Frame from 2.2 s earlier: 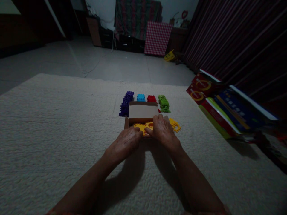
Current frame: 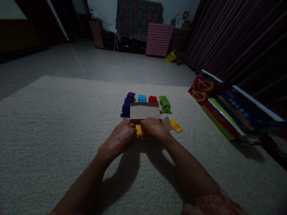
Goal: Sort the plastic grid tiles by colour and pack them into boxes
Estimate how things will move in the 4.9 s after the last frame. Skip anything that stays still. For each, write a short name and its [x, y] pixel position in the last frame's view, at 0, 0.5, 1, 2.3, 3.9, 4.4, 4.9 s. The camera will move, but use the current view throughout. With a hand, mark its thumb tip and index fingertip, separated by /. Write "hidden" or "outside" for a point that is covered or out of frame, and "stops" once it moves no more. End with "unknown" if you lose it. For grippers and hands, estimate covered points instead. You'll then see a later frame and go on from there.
yellow grid tile: [140, 130] [145, 131] [142, 130] [146, 129] [150, 129] [153, 129] [153, 129]
left hand: [134, 134]/[134, 137] [136, 136]/[136, 140] [135, 135]/[135, 140] [139, 139]/[139, 138] stops
right hand: [140, 136]/[142, 127] [152, 130]/[150, 125] [147, 132]/[145, 128] [153, 126]/[151, 127] [156, 129]/[154, 133] [178, 120]/[176, 121] unknown

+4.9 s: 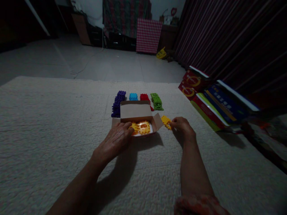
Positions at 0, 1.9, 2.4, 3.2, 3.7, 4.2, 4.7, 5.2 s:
yellow grid tile with hole: hidden [137, 129] [143, 127] [143, 127] hidden hidden hidden hidden
solid yellow grid tile: [165, 120] [165, 120] [165, 120] [152, 114] [143, 125] [142, 128] stops
left hand: [130, 136]/[131, 135] [126, 133]/[126, 136] [130, 134]/[128, 137] [130, 135]/[129, 136] [129, 134]/[129, 136] [130, 134]/[129, 136] [131, 133]/[130, 132] [123, 121]/[121, 114]

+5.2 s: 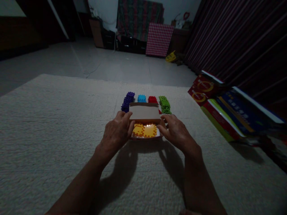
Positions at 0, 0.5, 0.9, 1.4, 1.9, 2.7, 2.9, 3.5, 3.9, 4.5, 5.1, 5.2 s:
small white and red cardboard box: [145, 123] [145, 123] [145, 124] [145, 123] [148, 125] [147, 130] [147, 130] [147, 129] [144, 129] [143, 129] [140, 129] [141, 129]
left hand: [132, 122]/[131, 114] [131, 126]/[138, 121] [132, 126]/[133, 109] [134, 124]/[126, 101] [132, 123]/[131, 107] [134, 135]/[136, 128] [133, 134]/[136, 128] [133, 133]/[136, 128] [130, 130]/[133, 127] [128, 129]/[132, 127] [128, 126]/[128, 118] [128, 125]/[126, 116]
right hand: [160, 125]/[159, 120] [160, 129]/[155, 124] [158, 126]/[157, 112] [155, 122]/[161, 104] [159, 128]/[158, 113] [159, 132]/[159, 125] [159, 132]/[158, 125] unknown

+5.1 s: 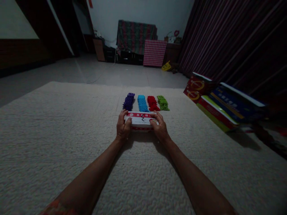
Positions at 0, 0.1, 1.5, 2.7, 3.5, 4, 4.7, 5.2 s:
small white and red cardboard box: [141, 121] [141, 121] [164, 104] [181, 97] stops
left hand: [130, 118]/[129, 112] [130, 117]/[128, 111] [130, 118]/[128, 113] [160, 121]/[162, 122] [156, 117]/[157, 117] stops
right hand: [151, 121]/[150, 117] [151, 122]/[150, 116] [169, 115]/[175, 104] [180, 104]/[194, 97] [182, 105]/[194, 98] [182, 105]/[193, 98] [182, 105]/[192, 99] [186, 106]/[194, 99]

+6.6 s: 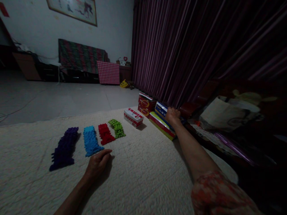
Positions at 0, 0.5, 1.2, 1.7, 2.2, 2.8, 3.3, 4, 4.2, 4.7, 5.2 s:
long blue cardboard box: [165, 112] [167, 112] [135, 159] [96, 194] [92, 210] [83, 209] [83, 208] [86, 209] [88, 208] [81, 212] outside
left hand: [109, 154]/[112, 152] [109, 154]/[112, 152] [88, 152]/[92, 142] [58, 198]/[59, 168] [54, 192]/[65, 175] [57, 176]/[66, 160] [64, 163]/[59, 144] [64, 163]/[61, 145] [64, 162]/[63, 146] stops
right hand: [168, 113]/[169, 110] [174, 111]/[172, 111] [144, 143]/[136, 137] [102, 169]/[102, 175] [111, 170]/[103, 174] [94, 158]/[92, 134] [88, 153]/[82, 139] [93, 153]/[84, 148] [93, 154]/[86, 149] [80, 161]/[74, 160] [73, 171]/[69, 167]

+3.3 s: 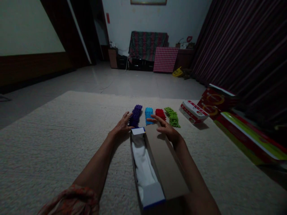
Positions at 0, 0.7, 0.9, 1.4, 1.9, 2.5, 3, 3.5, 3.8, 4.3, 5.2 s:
long blue cardboard box: [152, 164] [150, 166] [150, 166] [149, 166] [147, 168] [146, 168] [146, 168] [148, 166] [147, 166] [156, 166] [156, 166]
stack of purple grid tiles: [134, 121] [134, 121] [134, 121] [134, 121] [134, 122] [133, 123] [132, 124] [133, 124] [133, 124] [122, 126] [140, 148]
left hand: [133, 127]/[132, 114] [134, 127]/[133, 115] [134, 127]/[134, 116] [134, 127]/[134, 116] [135, 127]/[135, 117] [134, 125]/[134, 121] [135, 127]/[135, 120] [135, 131]/[136, 122] [135, 129]/[136, 121] [124, 131]/[127, 121] [141, 158]/[148, 138]
right hand: [156, 129]/[150, 116] [157, 130]/[148, 123] [156, 131]/[149, 124] [149, 132]/[144, 129] [144, 136]/[141, 132] [147, 127]/[145, 122] [148, 130]/[147, 121] [142, 137]/[143, 125] [136, 135]/[133, 131] [134, 137]/[131, 140] [161, 158]/[152, 143]

